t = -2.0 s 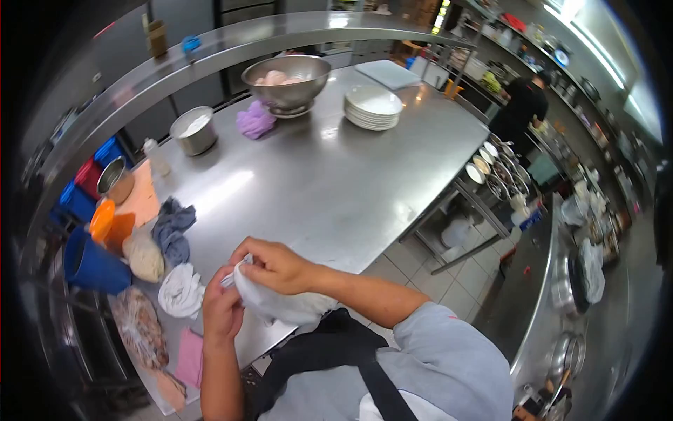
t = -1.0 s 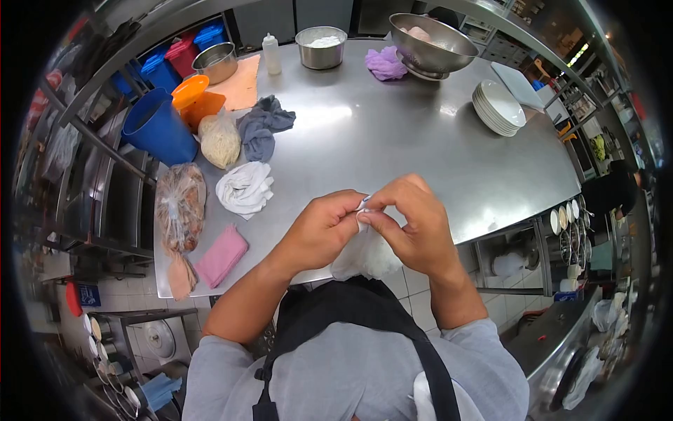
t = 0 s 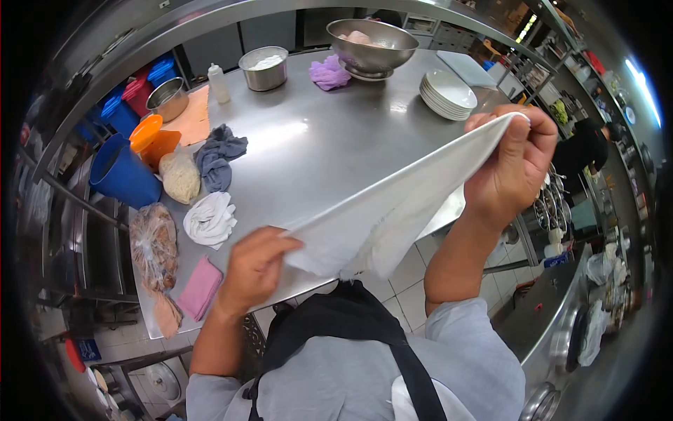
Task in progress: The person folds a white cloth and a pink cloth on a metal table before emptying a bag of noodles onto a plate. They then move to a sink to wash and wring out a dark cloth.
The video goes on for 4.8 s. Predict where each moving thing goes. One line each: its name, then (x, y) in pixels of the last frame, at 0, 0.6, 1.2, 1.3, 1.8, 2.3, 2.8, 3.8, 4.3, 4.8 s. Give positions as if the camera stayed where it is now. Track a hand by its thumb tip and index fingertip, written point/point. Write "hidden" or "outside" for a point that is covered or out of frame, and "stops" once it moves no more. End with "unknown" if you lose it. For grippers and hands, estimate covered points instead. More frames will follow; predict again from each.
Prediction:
white cloth: (394, 210) (380, 168) (368, 198) (357, 197) (340, 200) (298, 190) (319, 218) (309, 252) (316, 228) (292, 241)
left hand: (281, 253)/(294, 243) (327, 242)/(321, 229) (269, 246)/(267, 238) (245, 231)/(241, 221) (231, 227)/(230, 217) (167, 179)/(163, 164) (189, 205)/(190, 189) (239, 287)/(239, 281) (301, 269)/(302, 262) (243, 251)/(238, 241)
right hand: (521, 122)/(518, 118) (445, 78)/(445, 75) (495, 99)/(493, 98) (492, 100)/(491, 98) (488, 109)/(487, 109) (450, 130)/(450, 126) (456, 131)/(458, 125) (371, 241)/(373, 238) (310, 270)/(312, 263) (340, 246)/(339, 241)

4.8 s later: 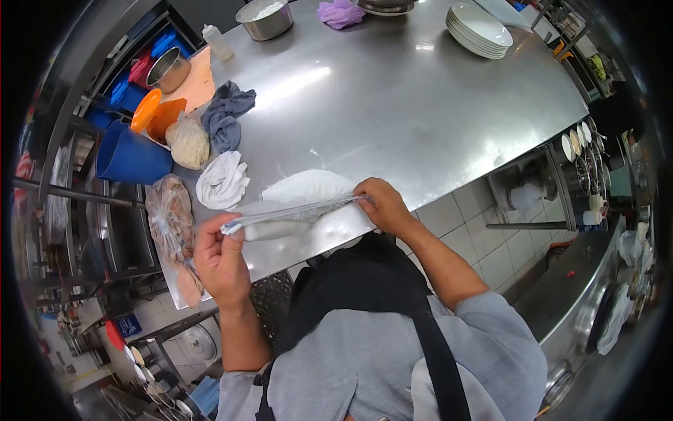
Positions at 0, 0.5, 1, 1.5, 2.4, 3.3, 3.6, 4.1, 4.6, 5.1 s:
white cloth: (300, 202) (286, 209) (306, 216) (310, 219) (298, 191) (327, 204) (329, 192) stops
left hand: (235, 226)/(230, 214) (209, 226)/(203, 213) (239, 249)/(234, 240) (272, 226)/(276, 216) (160, 214)/(158, 194) (271, 268)/(273, 263) (264, 187)/(263, 182) (264, 184)/(265, 181) (262, 188)/(262, 185) (268, 187)/(268, 185)
right hand: (360, 201)/(359, 195) (368, 208)/(364, 204) (371, 199)/(374, 193) (347, 200)/(342, 175) (514, 26)/(508, 20) (424, 212)/(423, 208) (372, 145)/(373, 142) (374, 143)/(376, 138) stops

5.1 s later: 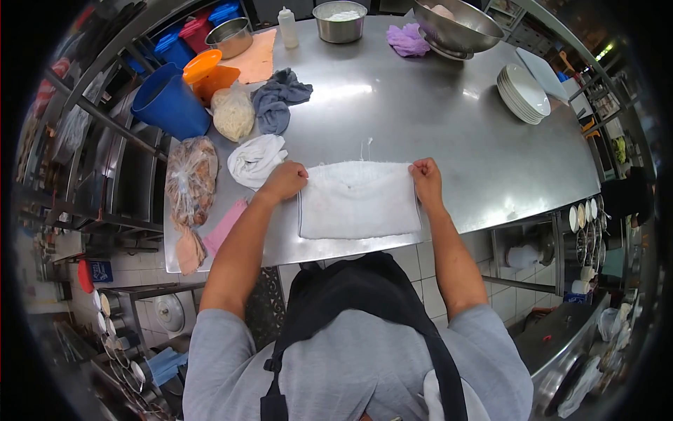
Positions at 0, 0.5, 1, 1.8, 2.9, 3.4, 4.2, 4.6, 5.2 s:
white cloth: (359, 200) (364, 183) (357, 216) (350, 216) (339, 217) (350, 211) (356, 199) stops
left hand: (304, 180)/(304, 179) (264, 214)/(265, 209) (291, 196)/(288, 194) (331, 218)/(313, 189) (321, 262)/(316, 246) (300, 248)/(308, 232) (294, 206)/(296, 208) (294, 194)/(290, 203) (295, 193)/(286, 191)
right hand: (410, 167)/(414, 166) (464, 190)/(470, 186) (418, 177)/(424, 167) unknown

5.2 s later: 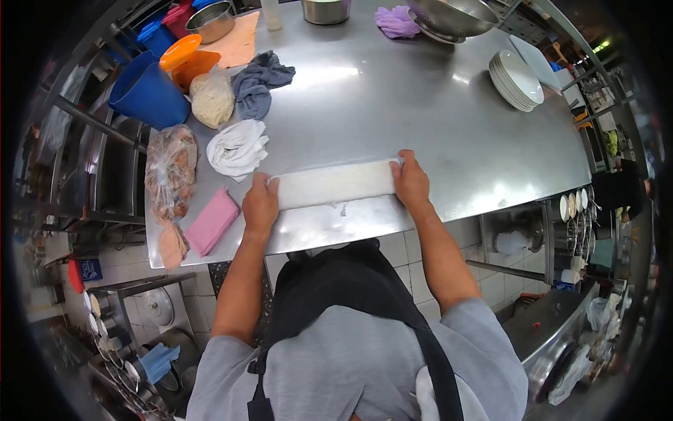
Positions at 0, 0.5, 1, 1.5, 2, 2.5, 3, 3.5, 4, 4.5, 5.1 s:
white cloth: (335, 183) (336, 185) (331, 208) (333, 230) (323, 188) (328, 208) (322, 205) (328, 206) (313, 210) (196, 226) (193, 226)
left hand: (276, 180)/(267, 179) (313, 168)/(302, 147) (308, 234)/(295, 199) (276, 248)/(274, 230) (260, 182)/(263, 197) (262, 194)/(264, 211) (324, 199)/(317, 199) (338, 204)/(321, 198) (298, 212)/(288, 200) (191, 238)/(182, 236) (190, 238)/(177, 234)
right hand: (394, 164)/(403, 156) (358, 155)/(367, 134) (370, 229)/(377, 192) (405, 218)/(406, 209) (387, 159)/(392, 165) (395, 176)/(405, 192) (331, 200)/(331, 193) (341, 197)/(333, 197) (348, 199)/(341, 171) (209, 208)/(216, 183) (212, 203)/(220, 184)

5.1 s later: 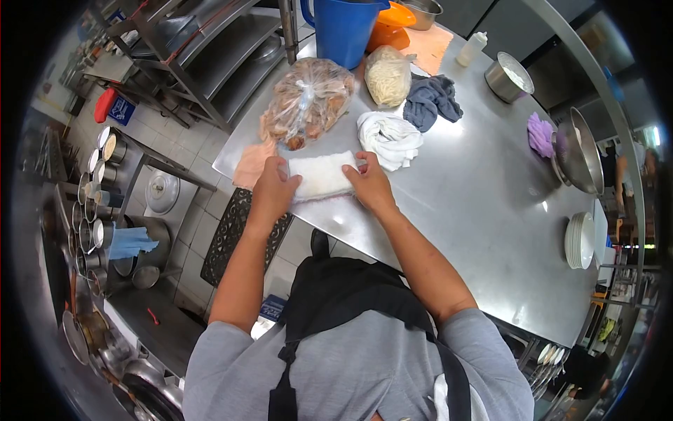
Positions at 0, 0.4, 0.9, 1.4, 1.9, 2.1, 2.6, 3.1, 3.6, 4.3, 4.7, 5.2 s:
white cloth: (321, 176) (327, 174) (355, 184) stops
white cloth with small tag: (390, 139) (390, 139) (410, 170) (506, 250) (529, 234) (550, 221) (542, 197) (546, 302) (549, 329) (525, 283) (478, 245) (476, 267)
left hand: (296, 179)/(284, 164) (322, 179)/(318, 155) (357, 206)/(356, 174) (520, 211)/(523, 203) (575, 219)/(569, 217) (617, 199)/(608, 192) (602, 114)/(590, 112) (526, 273)/(521, 262) (479, 248)/(486, 238) (504, 200)/(508, 189) (495, 223)/(493, 217) (498, 250)/(505, 246)
right hand: (346, 168)/(359, 157) (334, 174)/(335, 153) (436, 202)/(437, 199) (563, 235)/(558, 230) (582, 233)/(575, 232) (580, 243)/(569, 237) (584, 256)/(579, 250) (602, 306)/(607, 294) (598, 370)/(605, 352) (584, 321)/(595, 313) (510, 250)/(513, 244) (504, 266)/(511, 262)

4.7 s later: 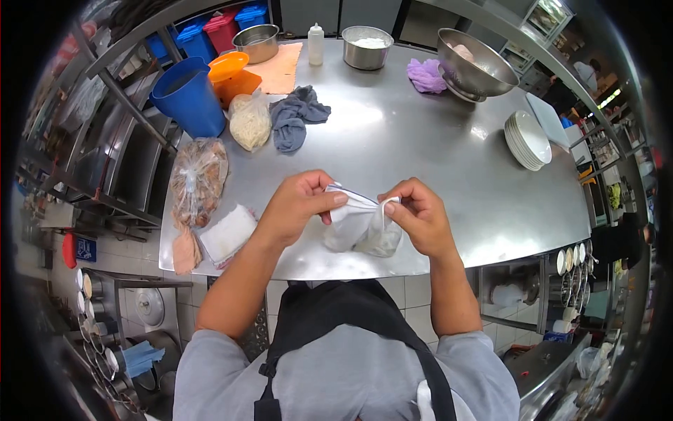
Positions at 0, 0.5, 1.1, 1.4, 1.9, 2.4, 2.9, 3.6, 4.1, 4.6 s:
white cloth with small tag: (361, 223) (362, 246) (377, 244) (431, 221) (431, 214) (430, 209) (440, 208) (443, 219) (421, 191) (404, 204)
left hand: (344, 198)/(343, 193) (363, 220)/(371, 212) (373, 220)/(384, 216) (353, 249)/(363, 246) (385, 249)/(387, 236) (390, 241)/(381, 213) (395, 228)/(389, 212) (337, 232)/(342, 223) (292, 165)/(297, 150) (286, 153)/(285, 141)
right hand: (386, 210)/(387, 202) (366, 234)/(378, 225) (390, 210)/(399, 199) (507, 168)/(518, 164) (503, 150)/(512, 139) (489, 161)/(507, 154) (507, 171)/(519, 164) (563, 177)/(565, 174) (562, 182)/(565, 179) (537, 179)/(542, 174)

